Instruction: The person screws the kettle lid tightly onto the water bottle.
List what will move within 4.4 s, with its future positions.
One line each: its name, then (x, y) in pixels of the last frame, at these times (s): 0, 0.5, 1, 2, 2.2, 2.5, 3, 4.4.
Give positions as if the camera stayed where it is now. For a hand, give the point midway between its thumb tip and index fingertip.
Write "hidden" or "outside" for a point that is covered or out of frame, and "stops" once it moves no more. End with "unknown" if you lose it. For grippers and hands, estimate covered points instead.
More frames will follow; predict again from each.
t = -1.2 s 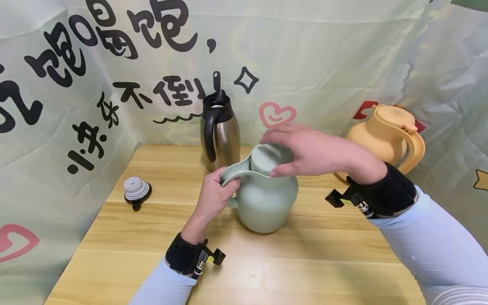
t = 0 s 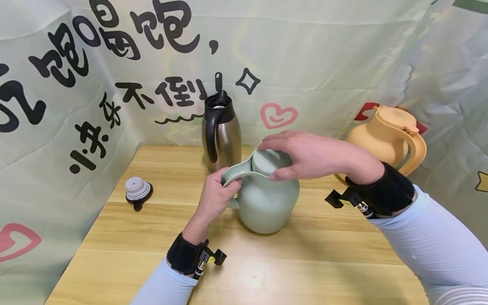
left hand: (243, 181) (244, 182) (244, 181) (246, 182) (247, 183) (246, 184) (247, 184) (253, 182)

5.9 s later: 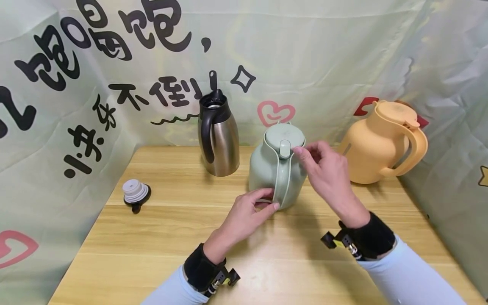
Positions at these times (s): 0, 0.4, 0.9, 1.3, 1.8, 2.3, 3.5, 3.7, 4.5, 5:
pale green kettle: (277, 174) (277, 169) (281, 172) (285, 171) (298, 163) (308, 154) (317, 147) stops
pale green kettle lid: (284, 136) (284, 136) (291, 135) (295, 135) (310, 127) (322, 117) (333, 111) stops
left hand: (281, 200) (272, 203) (269, 213) (274, 228) (274, 233) (274, 234) (274, 236) (273, 232) (207, 153) (219, 135)
right hand: (304, 150) (277, 175) (298, 173) (309, 168) (323, 157) (334, 146) (343, 138) (344, 138) (339, 150) (304, 183)

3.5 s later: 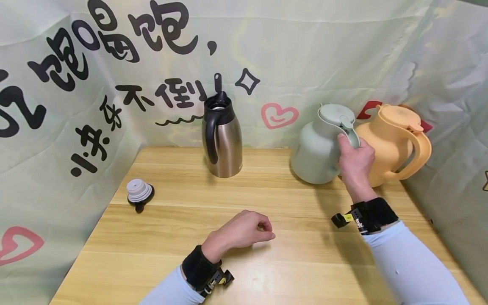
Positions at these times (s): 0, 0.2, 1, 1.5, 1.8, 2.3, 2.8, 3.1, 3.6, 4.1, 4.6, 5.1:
steel thermos jug with black handle: (223, 137) (223, 137) (223, 137) (224, 138) (225, 140) (234, 159) (254, 173) (258, 169) stops
left hand: (277, 238) (275, 233) (211, 154) (223, 137) (220, 141) (221, 166) (232, 172) (234, 160) (233, 155) (180, 168) (135, 183) (139, 193)
right hand: (346, 141) (348, 141) (343, 153) (307, 185) (303, 190) (300, 193) (300, 196) (299, 198) stops

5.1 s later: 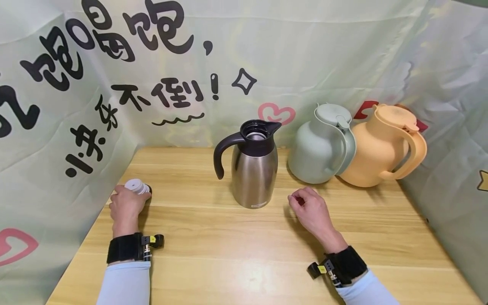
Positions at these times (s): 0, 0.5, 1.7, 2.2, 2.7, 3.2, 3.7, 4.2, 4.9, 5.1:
steel thermos jug with black handle: (254, 166) (254, 166) (254, 166) (254, 166) (254, 166) (254, 166) (253, 167) (258, 175) stops
black and white stopper lid: (138, 188) (151, 188) (240, 193) (260, 189) (264, 187) (297, 153) (285, 113) (261, 117) (258, 134) (259, 135)
left hand: (135, 193) (151, 193) (246, 196) (265, 189) (267, 187) (223, 157) (233, 156) (262, 194) (286, 197) (287, 197)
right hand: (296, 200) (297, 201) (284, 197) (273, 194) (275, 190) (306, 153) (296, 108) (272, 112) (269, 131) (270, 130)

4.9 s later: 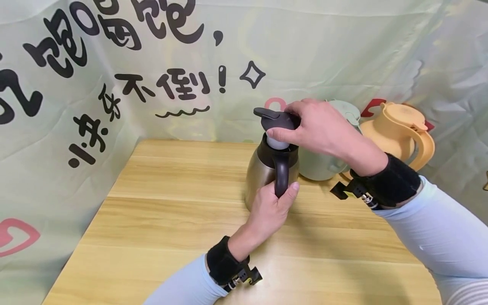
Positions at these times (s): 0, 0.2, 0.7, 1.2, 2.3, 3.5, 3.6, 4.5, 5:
right hand: (281, 126) (282, 126) (284, 130) (287, 138) (281, 136) (285, 129) (285, 129) (291, 131) (293, 126)

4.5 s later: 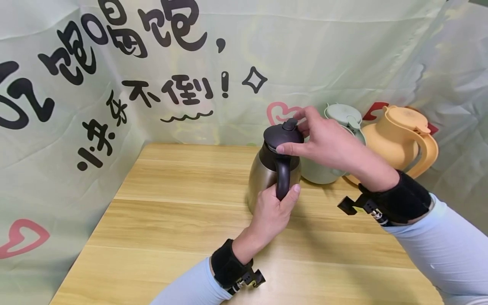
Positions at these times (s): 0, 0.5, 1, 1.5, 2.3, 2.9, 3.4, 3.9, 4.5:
right hand: (291, 134) (293, 130) (287, 137) (283, 131) (283, 136) (279, 140) (281, 138) (284, 143) (279, 142)

